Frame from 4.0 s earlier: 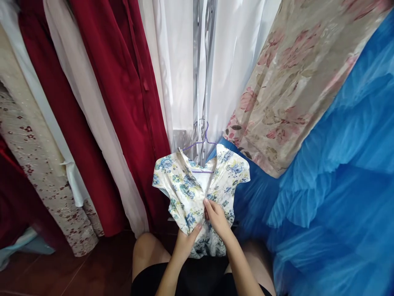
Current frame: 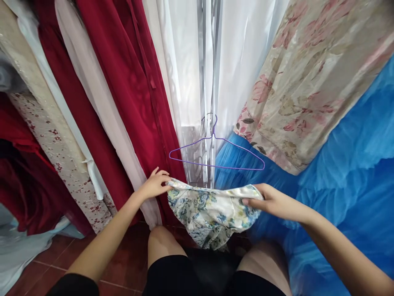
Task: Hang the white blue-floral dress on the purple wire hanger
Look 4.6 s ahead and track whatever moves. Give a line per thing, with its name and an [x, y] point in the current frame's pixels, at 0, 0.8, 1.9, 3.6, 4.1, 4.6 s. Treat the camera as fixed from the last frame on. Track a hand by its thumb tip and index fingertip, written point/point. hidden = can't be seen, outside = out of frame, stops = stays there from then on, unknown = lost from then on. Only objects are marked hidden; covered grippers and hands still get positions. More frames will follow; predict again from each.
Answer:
white blue-floral dress: [212, 214] [207, 193] [213, 193] hidden hidden [207, 195]
left hand: [174, 187]/[174, 187] [191, 147]/[192, 149] [171, 162]/[171, 161] unknown
right hand: [244, 205]/[241, 204] [246, 178]/[241, 158] unknown

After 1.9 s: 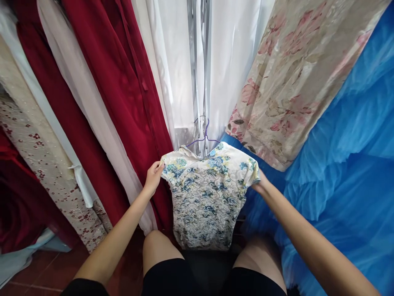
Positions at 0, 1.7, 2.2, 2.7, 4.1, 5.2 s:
white blue-floral dress: [207, 193] hidden hidden [202, 195] [204, 188] [196, 179]
purple wire hanger: [206, 144] hidden hidden [204, 146] [198, 143] [198, 143]

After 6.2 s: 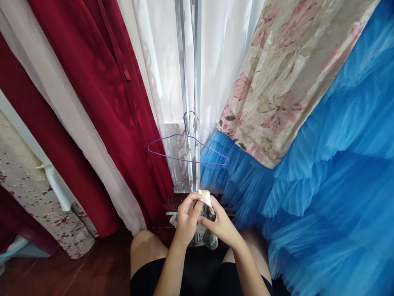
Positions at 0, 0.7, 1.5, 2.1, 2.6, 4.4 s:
white blue-floral dress: [202, 224] [213, 230] [212, 193] [191, 184] [189, 188] [193, 183]
purple wire hanger: [187, 146] [187, 146] [187, 146] [187, 146] [187, 146] [211, 132]
left hand: [199, 200]/[201, 200] [195, 237]/[196, 230] [191, 194]/[190, 191] [147, 157]/[149, 156] [157, 142]/[160, 145] unknown
right hand: [199, 213]/[199, 203] [237, 198]/[244, 205] [215, 142]/[218, 144] [214, 145]/[210, 144] [217, 147]/[221, 154] [239, 155]/[246, 146]

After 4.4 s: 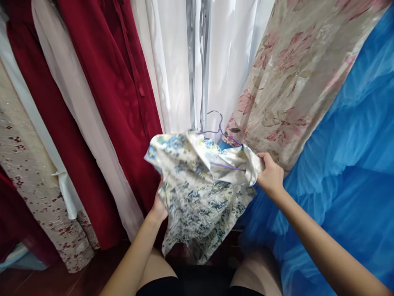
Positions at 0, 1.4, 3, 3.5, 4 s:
white blue-floral dress: [200, 193] [203, 201] [204, 201] [201, 189] [224, 204]
purple wire hanger: [220, 144] [205, 153] stops
right hand: [247, 166]/[253, 157] [215, 210]/[216, 218] [209, 165]/[210, 171] [199, 190]/[204, 196] [242, 209]/[242, 213]

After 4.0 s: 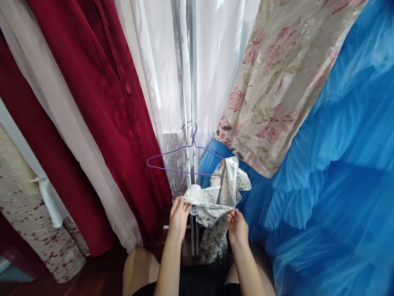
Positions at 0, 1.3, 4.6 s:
white blue-floral dress: [215, 204] [188, 211] [190, 200]
left hand: [184, 199]/[184, 201] [146, 187]/[155, 185] [171, 222]/[180, 215]
right hand: [234, 208]/[234, 211] [213, 174]/[206, 169] [219, 235]/[210, 242]

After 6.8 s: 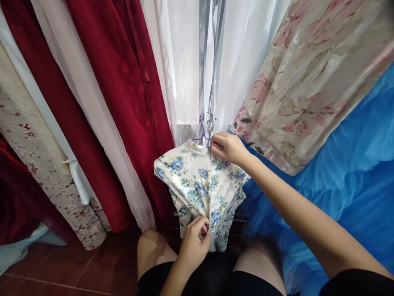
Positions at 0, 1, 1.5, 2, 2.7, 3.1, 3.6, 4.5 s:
white blue-floral dress: [203, 189] [208, 186] [203, 186] [207, 201] [216, 238] [243, 202] [220, 193] [213, 184]
left hand: [209, 234]/[209, 235] [203, 150]/[205, 152] [159, 169]/[158, 165] [181, 192]/[183, 193] [213, 214]/[219, 217] [219, 222]/[216, 229] [183, 189]/[183, 193] [182, 143]/[178, 147]
right hand: [213, 146]/[214, 150] [207, 166]/[209, 172] [202, 202]/[204, 208] [218, 211]/[220, 217] [222, 226]/[224, 226] [265, 161]/[267, 165] [232, 147]/[229, 144] [246, 140]/[249, 147]

